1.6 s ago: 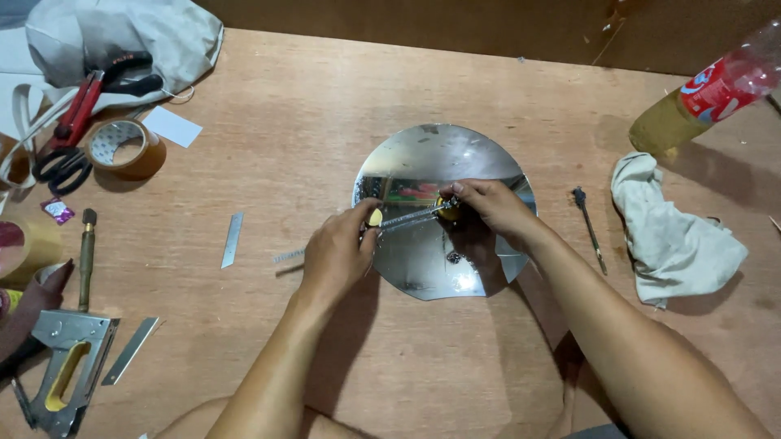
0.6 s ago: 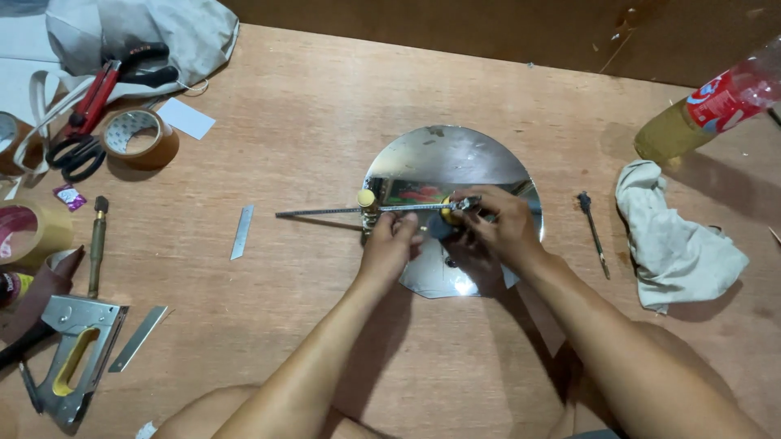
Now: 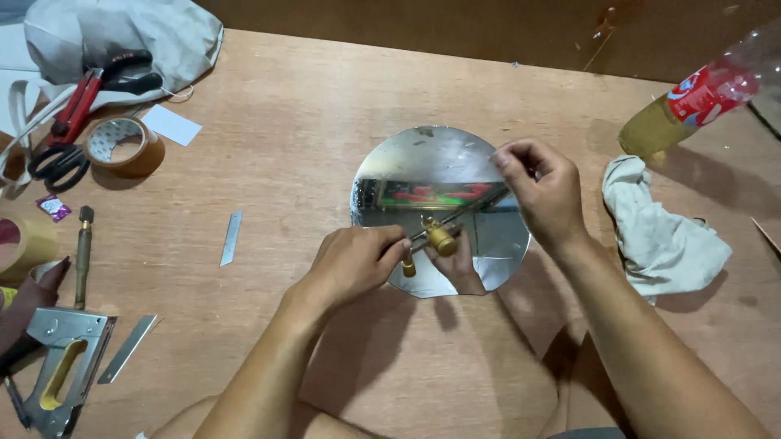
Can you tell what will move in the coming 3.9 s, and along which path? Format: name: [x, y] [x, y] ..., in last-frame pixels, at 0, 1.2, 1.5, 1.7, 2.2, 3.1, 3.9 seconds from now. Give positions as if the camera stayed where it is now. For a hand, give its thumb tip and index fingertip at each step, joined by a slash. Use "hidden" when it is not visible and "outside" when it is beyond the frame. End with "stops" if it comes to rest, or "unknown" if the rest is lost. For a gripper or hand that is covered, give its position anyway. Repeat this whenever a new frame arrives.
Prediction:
circle glass cutter with gold suction cup and metal rod: [439, 226] [401, 191] [396, 189] stops
left hand: [403, 245]/[399, 258] [375, 162]/[391, 173] [371, 158]/[391, 170] [372, 157]/[391, 169] [369, 160]/[389, 171] stops
right hand: [499, 158]/[495, 157] [436, 179]/[444, 201] [435, 174]/[443, 201] [434, 176]/[440, 203] [440, 176]/[441, 220] [430, 190]/[416, 215] [441, 185]/[428, 195]

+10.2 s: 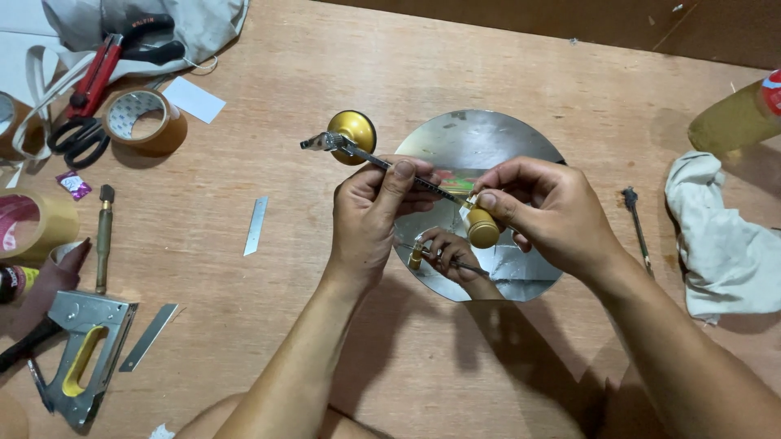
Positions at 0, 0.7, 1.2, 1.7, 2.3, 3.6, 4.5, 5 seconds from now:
circle glass cutter with gold suction cup and metal rod: [436, 189] [439, 192] [440, 193] [441, 195] [497, 240] [496, 275] [491, 273] [489, 276]
left hand: [406, 162]/[429, 169] [411, 162]/[431, 170] [418, 167]/[435, 173] [412, 167]/[428, 175] [492, 263]/[491, 242] [489, 298]/[506, 277] [472, 313]/[484, 291] [476, 309]/[479, 297]
right hand: [484, 198]/[483, 190] [489, 191]/[493, 195] [481, 188]/[493, 203] [482, 187]/[491, 208] [526, 247]/[507, 260] [497, 182]/[492, 175] [488, 179]/[496, 181] [488, 184]/[494, 186]

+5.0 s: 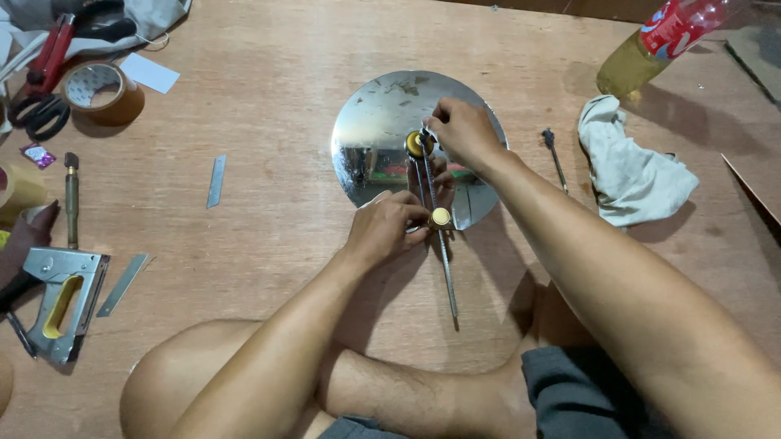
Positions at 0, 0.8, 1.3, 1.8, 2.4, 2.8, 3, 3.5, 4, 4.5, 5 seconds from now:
circle glass cutter with gold suction cup and metal rod: [434, 204] [436, 201] [475, 161] [475, 111] [415, 81] [372, 97] [357, 114] [374, 195] [424, 203] [424, 199] [439, 204]
left hand: [425, 232]/[427, 222] [362, 175]/[364, 169] [351, 167]/[351, 165] [347, 154]/[345, 156] [324, 131]/[315, 122] [273, 110]/[263, 98] [246, 106]/[234, 90] [232, 110]/[220, 96] [371, 181]/[366, 167] [415, 234]/[413, 213] [396, 200]/[402, 168]
right hand: [427, 123]/[433, 126] [434, 199]/[432, 187] [504, 181]/[498, 164] [507, 97]/[509, 82] [433, 62]/[421, 38] [388, 71]/[360, 60] [374, 84]/[337, 81] [391, 169]/[358, 184] [464, 193]/[435, 200] [425, 116]/[428, 114] [410, 155]/[420, 126]

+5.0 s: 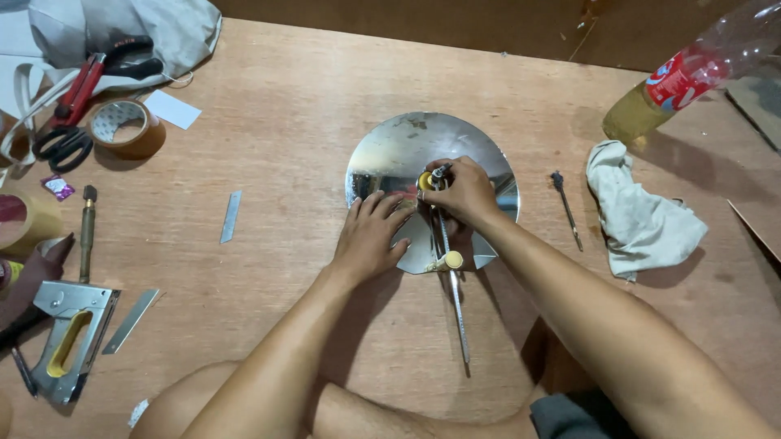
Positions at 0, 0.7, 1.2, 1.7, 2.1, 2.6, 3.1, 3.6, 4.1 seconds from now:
circle glass cutter with gold suction cup and metal rod: [448, 246] [447, 246] [450, 249] [449, 247] [448, 244] [449, 244] [452, 242] [474, 232] [497, 179]
left hand: [406, 242]/[412, 211] [406, 245]/[410, 212] [408, 245]/[411, 212] [439, 275]/[435, 264] [440, 271]/[437, 260] [441, 272]/[436, 262] [416, 237]/[425, 221] [371, 202]/[366, 180] [359, 193]/[346, 176]
right hand: [420, 198]/[430, 169] [423, 174]/[424, 168] [419, 193]/[425, 172] [420, 191]/[427, 170] [442, 158]/[447, 160] [435, 164]/[443, 168] [448, 156]/[454, 166] [491, 252]/[486, 245] [530, 169]/[535, 163]

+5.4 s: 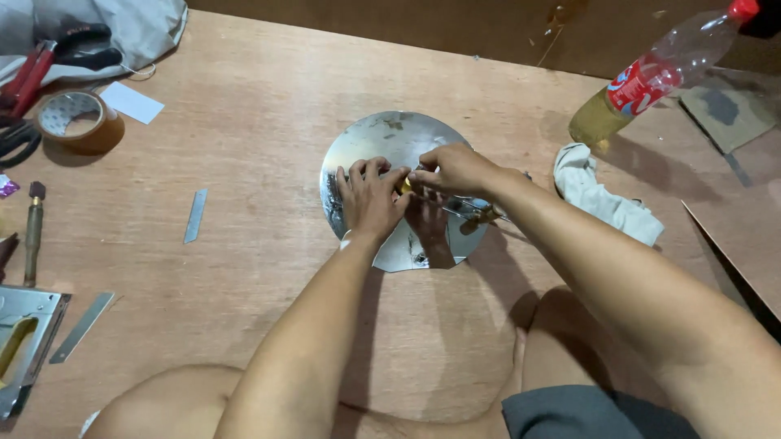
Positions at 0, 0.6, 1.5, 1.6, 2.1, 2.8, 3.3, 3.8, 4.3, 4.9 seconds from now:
circle glass cutter with gold suction cup and metal rod: [473, 207] [476, 206] [486, 185] [476, 168] [416, 131] [348, 200] [390, 263] [429, 260] [430, 258] [414, 244]
left hand: [409, 194]/[405, 172] [411, 195]/[409, 174] [307, 205]/[297, 179] [271, 222]/[267, 209] [261, 182]/[259, 175] [64, 182]/[65, 171] [146, 181]/[157, 180] [158, 181]/[172, 183] [420, 311]/[418, 316] [406, 303]/[403, 291]
right hand: [414, 178]/[433, 183] [421, 164]/[435, 188] [510, 191]/[517, 176] [503, 171]/[505, 153] [444, 108]/[427, 100] [355, 176]/[332, 178] [391, 264]/[386, 249] [440, 275]/[434, 256] [434, 283]/[430, 259] [425, 162]/[435, 186]

